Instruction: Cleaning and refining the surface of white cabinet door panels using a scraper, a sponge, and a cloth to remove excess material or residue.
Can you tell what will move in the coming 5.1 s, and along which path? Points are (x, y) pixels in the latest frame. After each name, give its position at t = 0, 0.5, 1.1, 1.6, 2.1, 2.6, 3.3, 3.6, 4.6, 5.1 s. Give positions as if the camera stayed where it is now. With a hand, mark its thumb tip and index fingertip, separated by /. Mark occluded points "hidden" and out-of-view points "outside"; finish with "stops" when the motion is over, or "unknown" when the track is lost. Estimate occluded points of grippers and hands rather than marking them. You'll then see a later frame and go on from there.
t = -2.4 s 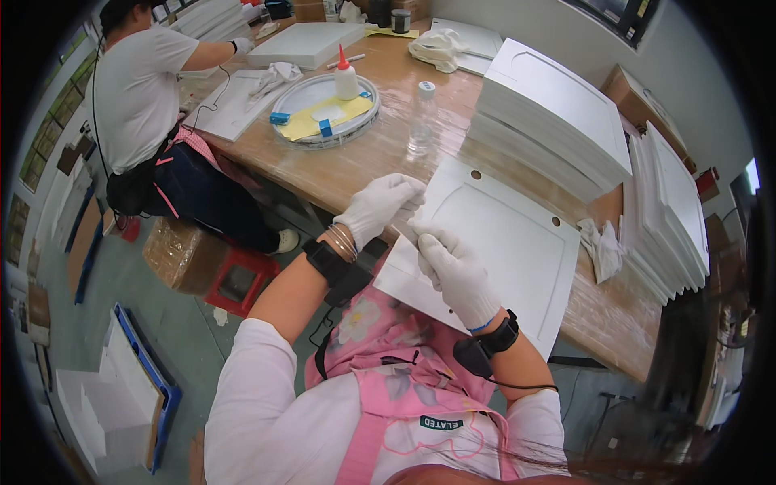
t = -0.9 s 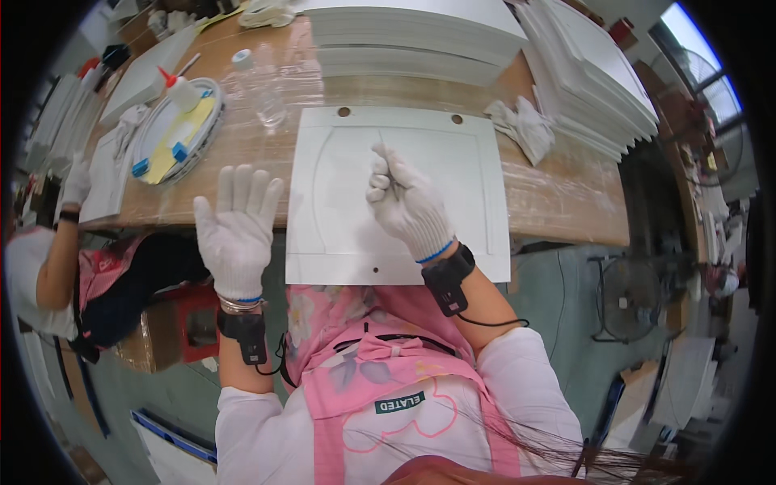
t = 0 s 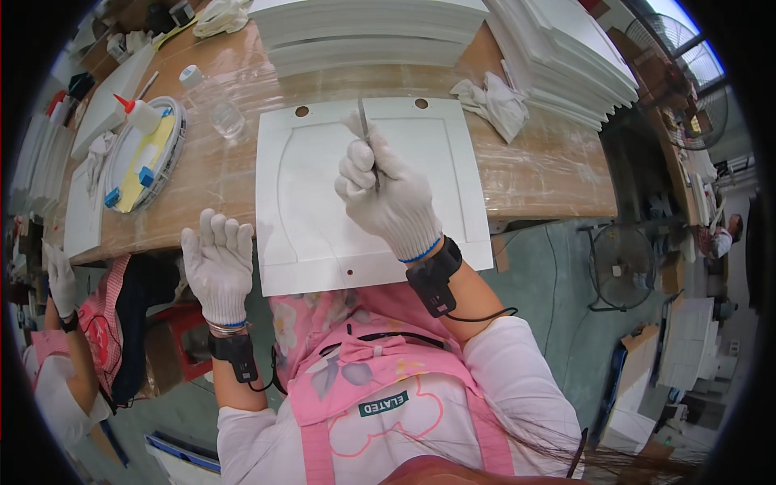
thin metal scraper blade: (366, 136) (388, 145) (398, 137) (393, 159) (401, 171) (403, 174) (403, 179) (401, 178) (409, 189) (489, 184)
left hand: (186, 234)/(205, 212) (178, 240)/(206, 209) (189, 236)/(204, 219) (193, 225)/(204, 216) (203, 228)/(216, 219) (222, 225)/(236, 218) (228, 223)/(241, 217) (228, 223)/(240, 217) (231, 223)/(241, 218) (215, 233)/(227, 227)
right hand: (378, 132)/(347, 118) (413, 155)/(342, 123) (419, 146)/(377, 125) (403, 159)/(380, 154) (410, 170)/(391, 167) (410, 173)/(391, 173) (410, 176)/(391, 173) (406, 177)/(390, 175) (412, 179)/(394, 174) (495, 183)/(484, 173)

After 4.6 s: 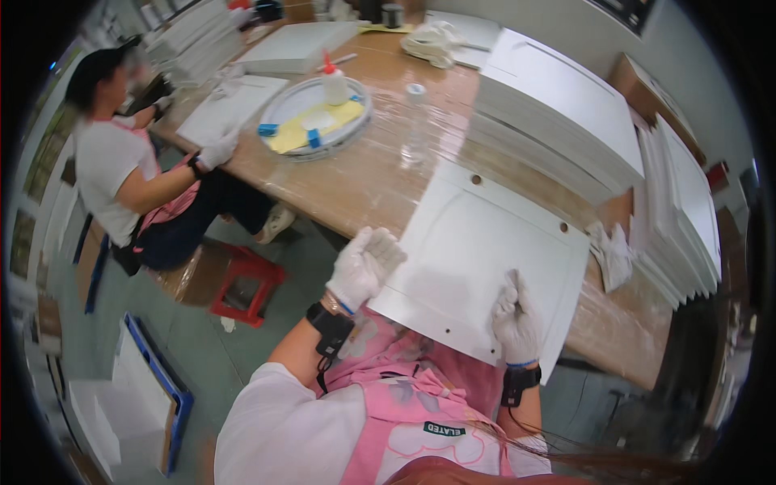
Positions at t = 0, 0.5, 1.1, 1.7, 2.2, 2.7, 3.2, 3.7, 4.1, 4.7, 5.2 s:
thin metal scraper blade: (518, 289) (574, 314) (556, 309) (546, 306) (537, 335) (491, 350) (539, 366) (544, 369) (520, 358) (523, 351) (525, 353)
left hand: (364, 230)/(379, 233) (345, 228)/(357, 231) (366, 254)/(363, 245) (386, 256)/(381, 231) stops
right hand: (524, 283)/(513, 271) (579, 316)/(575, 303) (561, 320)/(563, 311) (553, 324)/(547, 309) (544, 350)/(537, 335) (502, 366)/(499, 343) (530, 387)/(545, 368) (533, 387)/(547, 369) (518, 378)/(533, 355) stops

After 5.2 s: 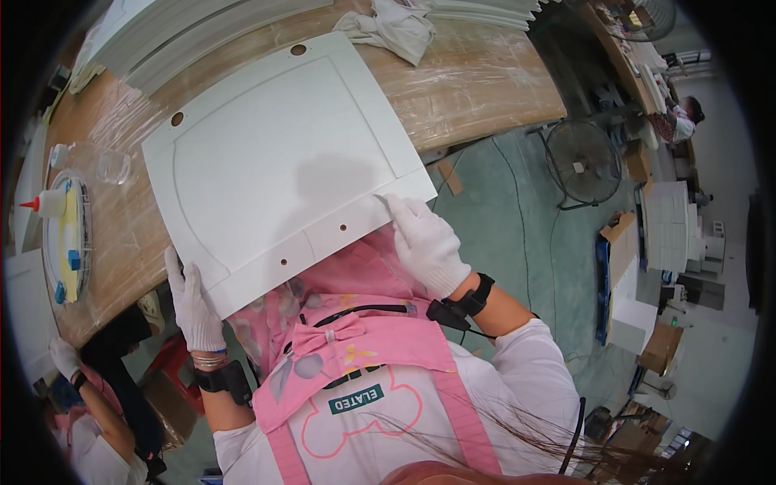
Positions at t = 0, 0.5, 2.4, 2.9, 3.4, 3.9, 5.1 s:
thin metal scraper blade: (384, 202) (386, 199) (353, 174) (354, 144) (297, 170) (204, 201) (456, 51)
white cabinet door panel: (285, 166) (285, 166) (277, 149) (274, 150) (269, 151) (275, 159) (269, 154)
right hand: (397, 226)/(390, 196) (399, 225)/(389, 194) (360, 195)/(346, 167) (349, 155)/(341, 135) (277, 161)/(260, 151) (217, 209)/(214, 204) (454, 44)/(456, 49)

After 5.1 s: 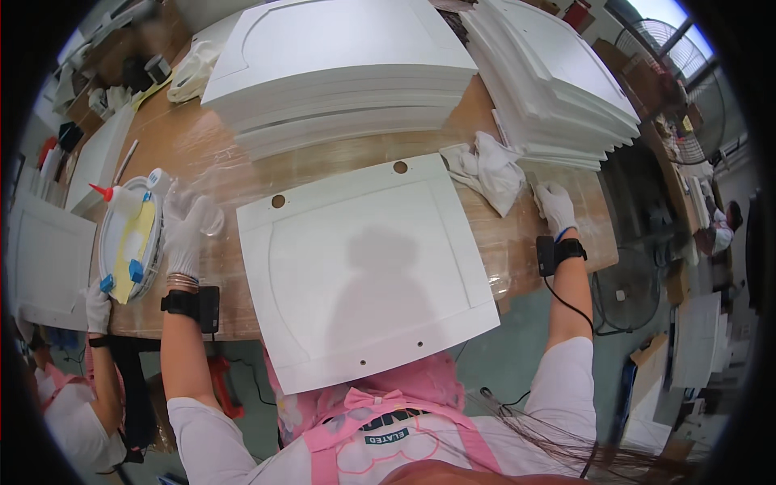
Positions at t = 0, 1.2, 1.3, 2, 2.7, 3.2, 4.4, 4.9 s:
clear plastic bottle with white cap: (188, 205) (219, 363) (217, 362) (205, 268) (164, 238) stops
crumpled white cloth: (487, 170) (413, 212) (408, 216) (403, 219) (336, 245) (303, 332) (307, 206) (287, 214)
left hand: (203, 202)/(179, 183) (223, 357)/(220, 328) (222, 355)/(219, 326) (200, 262)/(202, 235) (186, 242)/(160, 230) (303, 368)/(316, 355) (310, 353)/(316, 330) (310, 355)/(314, 328)
right hand: (536, 186)/(536, 190) (428, 203)/(422, 186) (422, 210)/(415, 191) (410, 218)/(402, 198) (320, 237)/(324, 222) (300, 355)/(293, 334) (274, 182)/(286, 180) (255, 191)/(269, 189)

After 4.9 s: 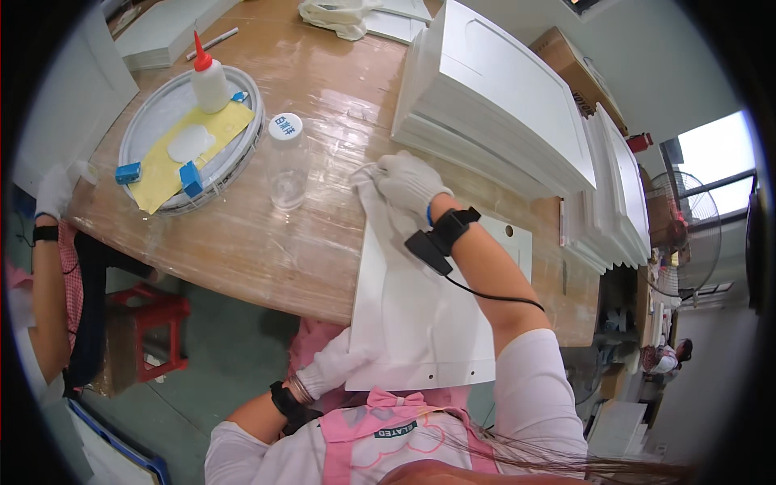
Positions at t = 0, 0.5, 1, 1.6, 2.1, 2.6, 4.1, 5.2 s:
white cabinet door panel: (436, 289) (433, 297) (433, 298) (422, 295) stops
crumpled white cloth: (386, 206) (343, 224) (461, 233) (383, 211) (397, 236) (479, 230) (499, 253) (516, 292)
left hand: (370, 353)/(372, 326) (358, 353)/(362, 328) (352, 347)/(353, 320) (348, 349)/(346, 321) (343, 345)/(343, 316) (341, 346)/(338, 316) (344, 342)/(340, 312) (337, 336)/(334, 309)
right hand: (378, 171)/(382, 174) (347, 221)/(351, 210) (468, 211)/(467, 205) (412, 185)/(412, 185) (432, 220)/(430, 213) (500, 219)/(498, 213) (510, 250)/(505, 247) (515, 295)/(511, 293)

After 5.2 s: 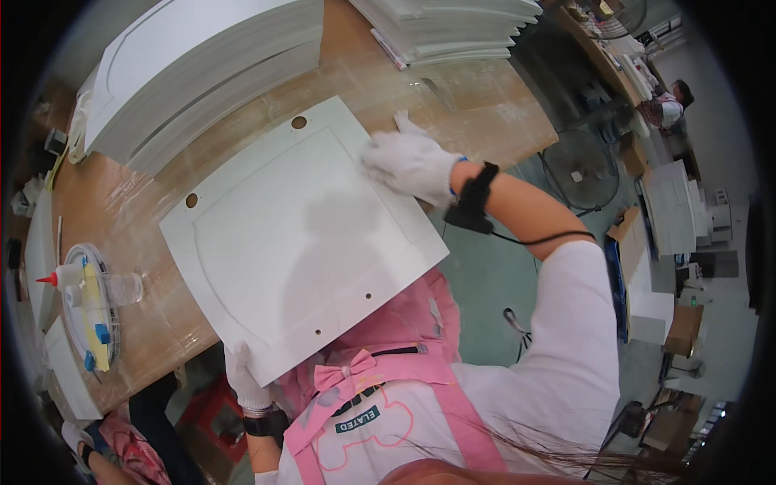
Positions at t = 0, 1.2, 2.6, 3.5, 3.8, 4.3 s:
white cabinet door panel: (301, 236) (293, 258) (287, 245) (267, 244) (269, 242) (274, 243)
crumpled white cloth: (398, 155) (444, 192) (430, 193) (375, 133) stops
left hand: (240, 345)/(234, 321) (193, 367)/(202, 349) (189, 349)/(201, 328) (198, 352)/(203, 333) (202, 352)/(208, 340) (201, 360)/(202, 352)
right hand: (375, 169)/(374, 168) (458, 174)/(437, 163) (456, 181)/(443, 165) (407, 76)/(404, 64) (440, 95)/(452, 97) (452, 102)/(456, 96)

